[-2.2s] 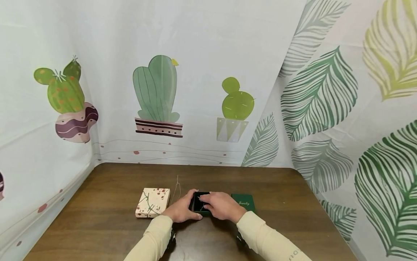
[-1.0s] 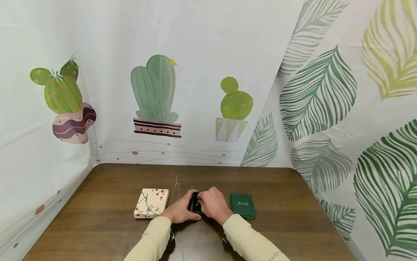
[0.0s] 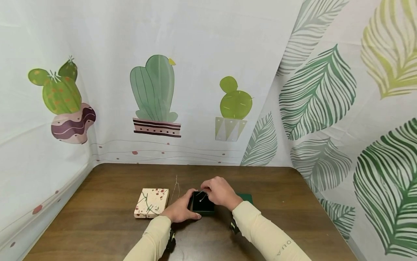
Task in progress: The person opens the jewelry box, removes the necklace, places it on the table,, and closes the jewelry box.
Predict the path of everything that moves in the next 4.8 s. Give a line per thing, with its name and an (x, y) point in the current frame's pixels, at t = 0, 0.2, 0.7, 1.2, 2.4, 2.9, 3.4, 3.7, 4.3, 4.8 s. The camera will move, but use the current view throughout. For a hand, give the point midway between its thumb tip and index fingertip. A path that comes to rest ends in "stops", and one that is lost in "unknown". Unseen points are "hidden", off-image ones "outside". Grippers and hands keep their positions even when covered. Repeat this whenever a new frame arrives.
silver pendant necklace: (203, 199) (205, 194) (203, 187) (204, 184) (202, 203) (205, 208) (205, 208) (205, 207) (204, 206) (204, 201)
black foam jewelry insert: (203, 202) (203, 202) (203, 202) (203, 202) (203, 202) (203, 202) (202, 202) (202, 202) (203, 199) (205, 192)
right hand: (204, 191) (204, 188) (204, 184) (204, 181) (203, 199) (207, 195) (210, 196) (208, 195) (209, 188) (210, 182)

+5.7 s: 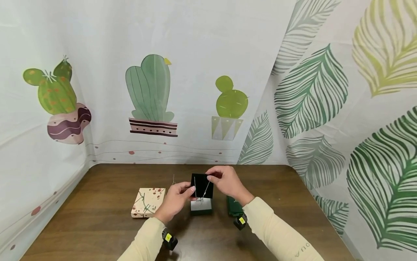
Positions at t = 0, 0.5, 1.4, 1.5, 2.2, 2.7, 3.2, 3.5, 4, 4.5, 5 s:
silver pendant necklace: (201, 196) (199, 193) (200, 188) (204, 187) (203, 174) (205, 168) (207, 164) (210, 161) (220, 163) (221, 163) (226, 168)
black foam jewelry insert: (202, 186) (200, 182) (199, 183) (199, 184) (201, 188) (200, 190) (202, 191) (202, 191) (199, 190) (196, 192) (196, 191)
left hand: (197, 188) (195, 187) (196, 189) (197, 189) (197, 192) (196, 194) (197, 195) (197, 194) (193, 195) stops
right hand: (208, 177) (201, 198) (202, 191) (202, 191) (205, 174) (206, 164) (208, 154) (214, 150) (223, 144) (225, 145) (226, 156)

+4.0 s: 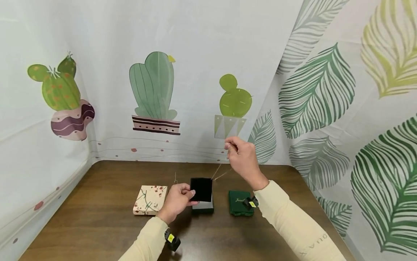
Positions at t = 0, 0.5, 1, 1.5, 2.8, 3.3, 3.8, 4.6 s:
silver pendant necklace: (223, 162) (224, 163) (229, 167) (230, 175) (222, 195) (222, 202) (221, 216) (221, 216)
black foam jewelry insert: (201, 189) (198, 191) (198, 189) (198, 189) (198, 192) (201, 193) (203, 194) (210, 193)
right hand: (227, 143) (228, 144) (229, 155) (230, 159) (225, 212) (222, 225) (220, 202) (215, 194)

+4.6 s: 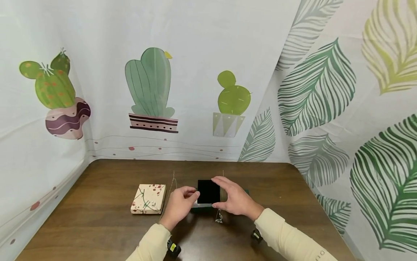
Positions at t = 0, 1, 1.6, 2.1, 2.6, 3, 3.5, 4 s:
black foam jewelry insert: (208, 191) (209, 194) (204, 196) (202, 197) stops
right hand: (214, 193) (212, 196) (207, 200) (205, 202) (204, 205) (205, 202) (204, 203) (207, 200)

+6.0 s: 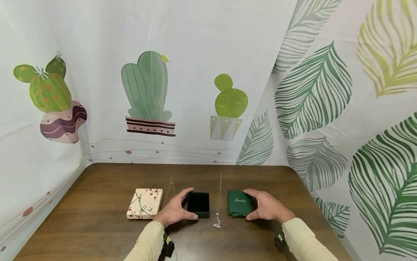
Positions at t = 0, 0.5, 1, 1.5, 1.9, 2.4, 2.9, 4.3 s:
green jewelry box lid: (240, 202) (236, 199) (226, 196) (213, 195) (202, 197) (199, 199) (197, 200) (198, 204)
right hand: (246, 205) (243, 202) (233, 198) (220, 198) (210, 199) (206, 201) (205, 202) (205, 207)

